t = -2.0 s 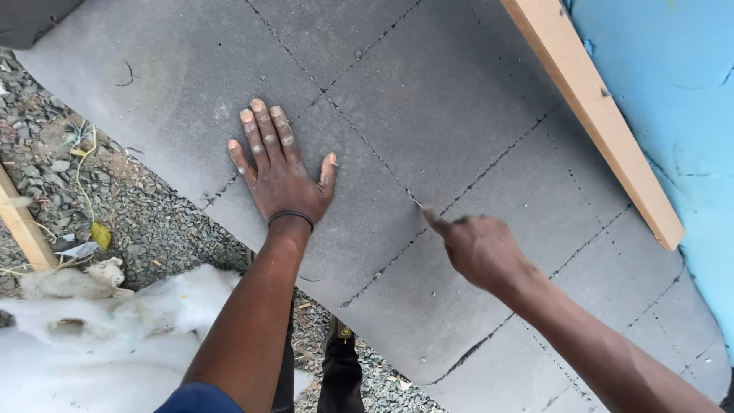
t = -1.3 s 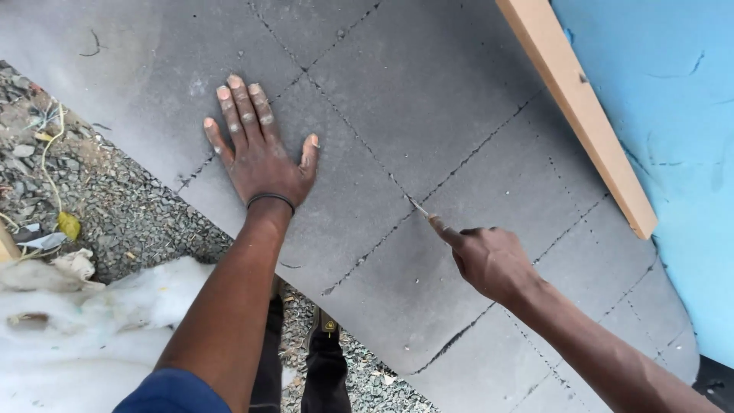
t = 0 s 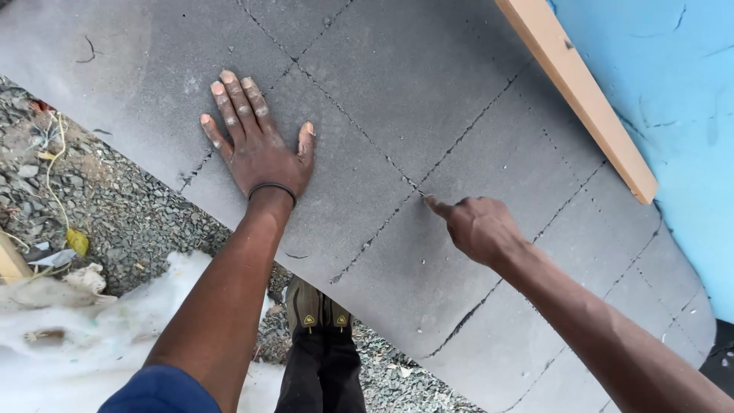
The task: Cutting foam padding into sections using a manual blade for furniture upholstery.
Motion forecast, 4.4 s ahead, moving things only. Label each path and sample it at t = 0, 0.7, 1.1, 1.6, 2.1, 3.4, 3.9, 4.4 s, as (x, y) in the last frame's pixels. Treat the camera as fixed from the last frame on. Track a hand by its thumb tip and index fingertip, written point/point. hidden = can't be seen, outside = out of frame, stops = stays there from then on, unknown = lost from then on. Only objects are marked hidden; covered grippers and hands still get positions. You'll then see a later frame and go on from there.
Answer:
thin metal hacksaw blade: (424, 196) (461, 354) outside outside outside outside outside outside
left hand: (309, 120)/(245, 79) (309, 208)/(265, 183) outside outside outside unknown
right hand: (455, 208)/(433, 193) outside/(474, 395) outside outside outside outside unknown

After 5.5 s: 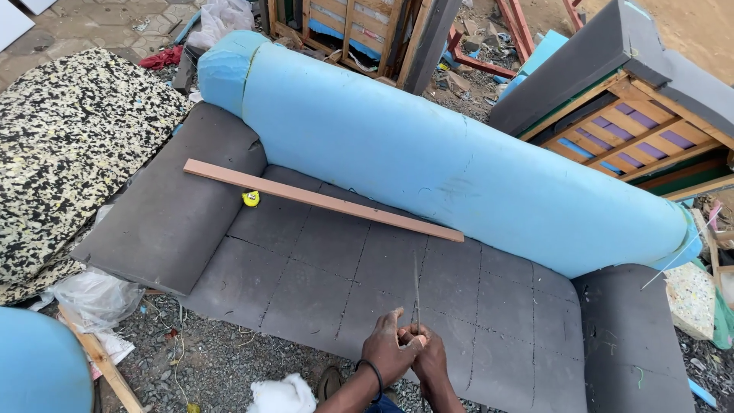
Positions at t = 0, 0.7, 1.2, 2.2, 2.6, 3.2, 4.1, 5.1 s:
thin metal hacksaw blade: (417, 307) (422, 299) (434, 310) (421, 303) (444, 303) (428, 299) (475, 267) (432, 294)
left hand: (422, 339)/(401, 310) (420, 316)/(406, 297) (432, 333)/(412, 306) (446, 357)/(421, 316) (446, 336)/(422, 301) (452, 356)/(423, 311) (509, 385)/(449, 351) (441, 327)/(405, 295)
right hand: (403, 330)/(399, 337) (408, 320)/(406, 332) (412, 328)/(407, 331) (412, 334)/(413, 342) (424, 326)/(422, 336) (418, 331)/(419, 338) (465, 276)/(452, 292) (416, 317)/(411, 322)

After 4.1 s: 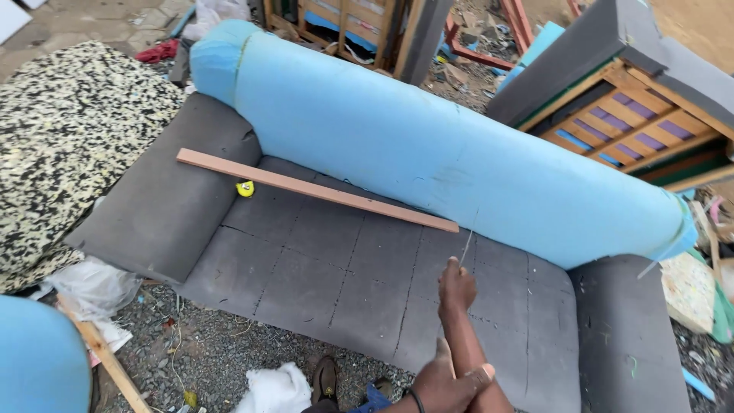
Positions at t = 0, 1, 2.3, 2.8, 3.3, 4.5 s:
thin metal hacksaw blade: (464, 252) (421, 277) (397, 279) (389, 286) (392, 297) (499, 320)
left hand: (491, 361)/(436, 332) (428, 309)/(394, 278) (404, 300)/(383, 280) (393, 314)/(379, 294) (400, 328)/(388, 312) (493, 344)/(465, 319)
right hand: (455, 261)/(442, 277) (405, 300)/(399, 305) (392, 309)/(385, 316) (382, 324)/(380, 331) (386, 336)/(383, 340) (479, 328)/(474, 339)

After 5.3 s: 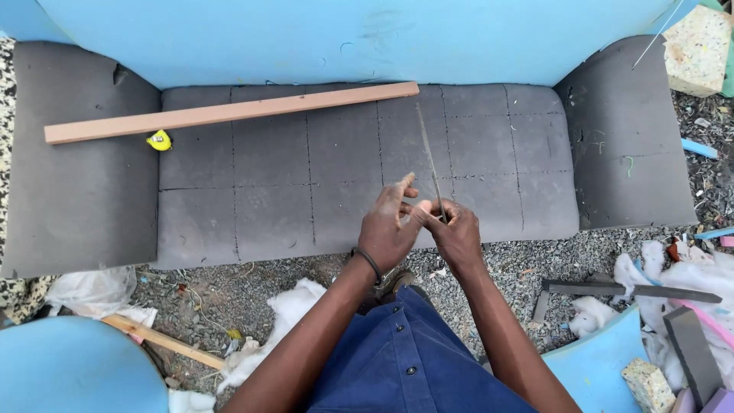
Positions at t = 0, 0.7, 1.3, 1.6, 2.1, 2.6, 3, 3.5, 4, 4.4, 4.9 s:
thin metal hacksaw blade: (435, 180) (437, 157) (400, 164) (372, 181) (351, 184) (333, 184) (312, 185) (328, 183) (329, 184) (336, 183) (340, 185)
left hand: (429, 205)/(412, 177) (419, 192)/(403, 164) (343, 213)/(327, 205) (351, 201)/(330, 194) (356, 200)/(332, 192) stops
right hand: (410, 208)/(415, 211) (415, 192)/(416, 193) (417, 191)/(414, 172) (396, 193)/(383, 181) (375, 186)/(364, 187) (354, 182)/(346, 185) (324, 184)/(315, 184) (338, 183)/(339, 181) (335, 182)/(338, 180) (345, 183)/(349, 182) (345, 183)/(345, 182)

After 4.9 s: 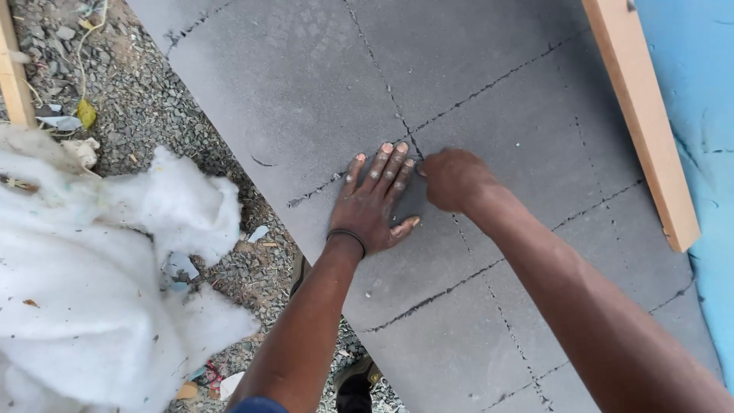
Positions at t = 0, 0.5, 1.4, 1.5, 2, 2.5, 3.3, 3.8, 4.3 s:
thin metal hacksaw blade: (421, 169) (432, 179) (436, 195) (434, 192) (436, 195) (441, 203) (446, 214) stops
right hand: (430, 179)/(430, 175) (449, 201)/(442, 194) (457, 224)/(447, 217) (451, 210)/(443, 206) (453, 224)/(452, 227) (457, 230)/(449, 227) (464, 246)/(455, 232) stops

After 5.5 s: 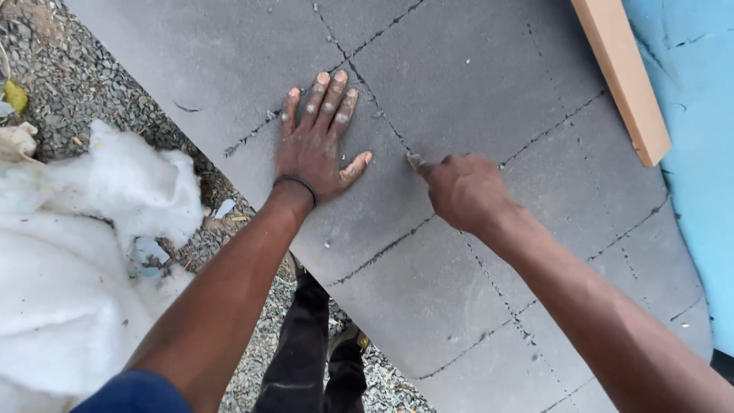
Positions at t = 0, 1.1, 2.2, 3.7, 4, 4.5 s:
thin metal hacksaw blade: (412, 156) (424, 176) (433, 194) (435, 197) (453, 217) (452, 220)
left hand: (370, 155)/(354, 89) (418, 202)/(407, 147) (417, 201)/(406, 146) (419, 200)/(403, 145) (416, 200)/(404, 145) (413, 207)/(403, 150)
right hand: (440, 177)/(421, 167) (447, 203)/(439, 200) (455, 225)/(452, 227) (454, 224)/(442, 219) (492, 251)/(473, 246) (487, 246)/(479, 253)

